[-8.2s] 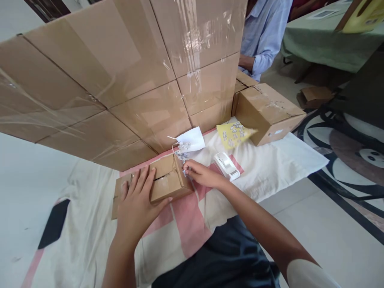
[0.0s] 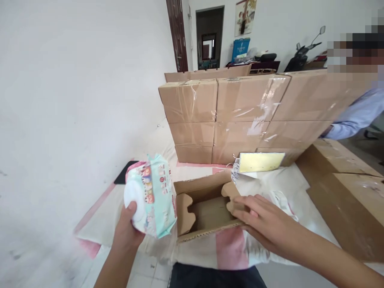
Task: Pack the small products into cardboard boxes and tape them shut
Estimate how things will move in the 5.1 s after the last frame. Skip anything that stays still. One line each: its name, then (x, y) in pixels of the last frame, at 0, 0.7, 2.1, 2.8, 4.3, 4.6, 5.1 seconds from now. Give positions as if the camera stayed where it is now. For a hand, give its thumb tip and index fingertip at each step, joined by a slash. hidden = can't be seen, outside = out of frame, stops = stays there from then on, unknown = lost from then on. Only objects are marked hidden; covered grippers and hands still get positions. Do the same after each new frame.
small cardboard box: (209, 208) (224, 245) (195, 214) (198, 215) (214, 202) (217, 201) (218, 202)
pack of wet wipes: hidden (199, 211) (200, 210) (199, 220) hidden hidden hidden
right hand: (246, 221)/(231, 218) (210, 202)/(188, 196) (217, 221)/(209, 198) (216, 231)/(205, 205) (245, 212)/(240, 187) (246, 211)/(235, 202) (246, 211)/(234, 200)

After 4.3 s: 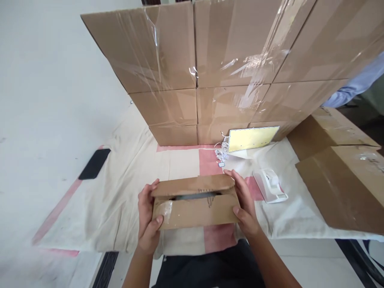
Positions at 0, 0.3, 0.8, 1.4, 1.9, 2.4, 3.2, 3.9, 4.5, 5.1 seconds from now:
small cardboard box: (195, 204) (199, 202) (200, 202) (189, 211) stops
left hand: (160, 215)/(150, 187) (159, 215)/(172, 202) (163, 216)/(176, 201) (176, 224)/(185, 216) (286, 208)/(286, 182) (285, 198)/(279, 173) (287, 200)/(279, 174) (282, 201)/(279, 175) (280, 201)/(280, 176) (296, 225)/(293, 218)
right hand: (235, 206)/(230, 173) (236, 205)/(223, 193) (237, 204)/(222, 191) (303, 202)/(296, 196) (289, 191)/(283, 196) (277, 186)/(286, 199) (287, 200)/(299, 220) (284, 206)/(292, 222) (285, 211)/(290, 225) (306, 233)/(299, 238)

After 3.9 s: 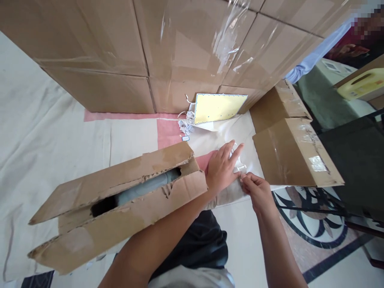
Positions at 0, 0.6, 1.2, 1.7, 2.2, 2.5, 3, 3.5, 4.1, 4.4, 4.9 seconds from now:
small cardboard box: (123, 206) (123, 206) (123, 206) (123, 206) (130, 198) (134, 189) (137, 189) (136, 189) (135, 188) stops
strip of clear tape: hidden hidden (252, 192) (213, 204) (148, 226) (81, 248) (85, 227) (89, 221) (85, 222) (83, 228) (89, 217)
left hand: (240, 169)/(242, 145) (238, 169)/(242, 147) (252, 192)/(248, 185) (239, 251)/(239, 250) outside (97, 254)/(81, 262) (59, 242)/(28, 214) (82, 227)/(18, 192) (90, 222)/(25, 179) (69, 238)/outside (90, 227)/(18, 177)
right hand: (241, 174)/(245, 186) (241, 178)/(243, 188) (258, 197)/(251, 201) (240, 198)/(239, 203) (138, 214)/(130, 180) (136, 207)/(134, 177) (135, 210)/(135, 178) (136, 210)/(136, 180) (133, 214)/(139, 181) stops

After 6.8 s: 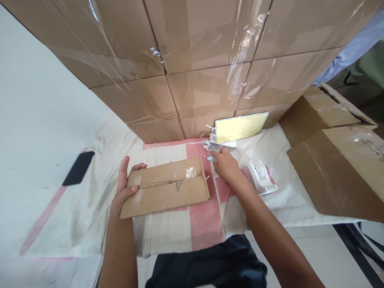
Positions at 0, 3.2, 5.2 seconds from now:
yellow sticker sheet: (240, 127) (239, 145) (243, 145)
left hand: (139, 183)/(128, 157) (133, 185)/(136, 170) unknown
right hand: (217, 160)/(209, 153) (256, 146)/(254, 149) (208, 202)/(197, 166)

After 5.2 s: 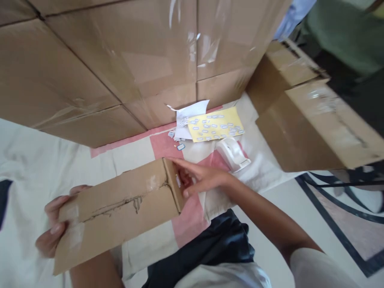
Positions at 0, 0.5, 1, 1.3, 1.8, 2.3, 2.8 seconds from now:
small cardboard box: (117, 212) (170, 247) outside (364, 190) (312, 172) (213, 137) hidden
right hand: (182, 202)/(164, 161) outside/(230, 207) outside (329, 216)/(380, 214) unknown

